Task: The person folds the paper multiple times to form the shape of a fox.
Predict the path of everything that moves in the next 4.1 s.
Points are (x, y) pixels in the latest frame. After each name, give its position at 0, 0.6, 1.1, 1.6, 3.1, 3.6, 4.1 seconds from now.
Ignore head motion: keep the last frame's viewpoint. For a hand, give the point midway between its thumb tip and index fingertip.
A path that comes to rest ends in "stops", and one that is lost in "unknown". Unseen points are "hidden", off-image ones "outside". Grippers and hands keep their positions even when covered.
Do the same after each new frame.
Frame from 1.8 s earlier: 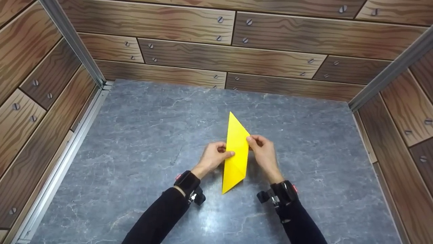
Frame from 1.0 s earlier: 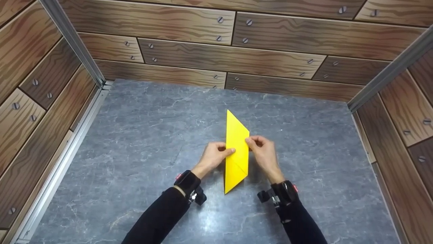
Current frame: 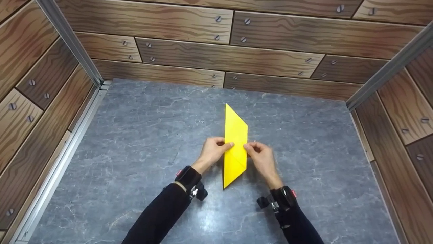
yellow origami paper: (235, 146) (236, 144) (236, 143) (236, 140) (227, 160) (227, 161) (232, 153)
left hand: (238, 147) (239, 145) (239, 143) (238, 140) (232, 154) (233, 151) (233, 162)
right hand: (249, 147) (250, 152) (250, 154) (251, 156) (238, 154) (237, 158) (242, 157)

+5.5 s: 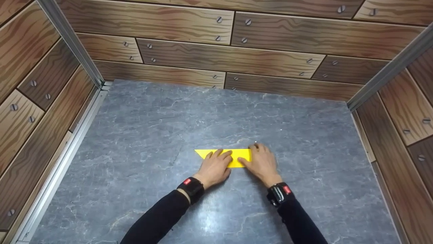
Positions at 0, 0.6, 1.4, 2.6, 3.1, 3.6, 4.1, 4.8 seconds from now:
right hand: (250, 155) (262, 152) (257, 164) (246, 175) (244, 179) (243, 182) (246, 186) (246, 175)

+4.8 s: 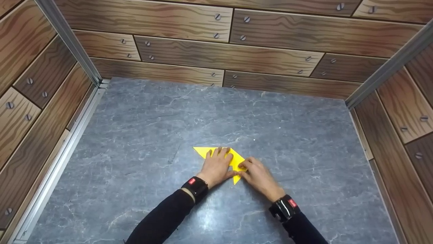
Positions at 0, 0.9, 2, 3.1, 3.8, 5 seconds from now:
right hand: (244, 173) (244, 173) (252, 162) (247, 156) (241, 152) (255, 164)

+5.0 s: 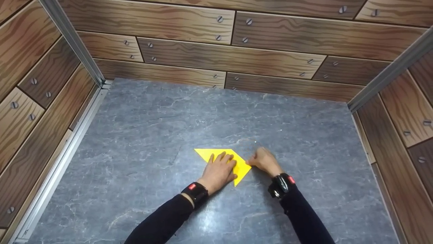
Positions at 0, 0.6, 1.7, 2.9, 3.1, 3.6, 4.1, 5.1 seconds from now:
right hand: (256, 166) (256, 167) (242, 152) (252, 162) (257, 167) (258, 168) (248, 163) (244, 163)

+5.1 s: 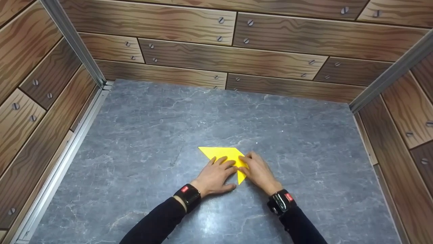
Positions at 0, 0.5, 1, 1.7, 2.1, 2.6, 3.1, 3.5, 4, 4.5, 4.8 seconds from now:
yellow origami paper: (233, 156) (232, 159) (232, 159) (231, 160) (234, 162) stops
left hand: (243, 178) (225, 154) (221, 155) (219, 155) (230, 166) (235, 166) (235, 173) (236, 173) (236, 177) stops

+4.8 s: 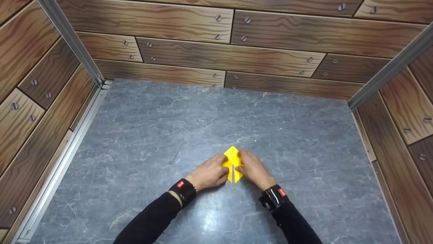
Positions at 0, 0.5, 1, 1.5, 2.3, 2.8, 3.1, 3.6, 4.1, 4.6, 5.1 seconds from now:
left hand: (233, 176) (233, 177) (228, 166) (222, 161) (230, 154) (233, 150) (233, 149) (233, 149) (232, 153) (229, 155) (224, 157)

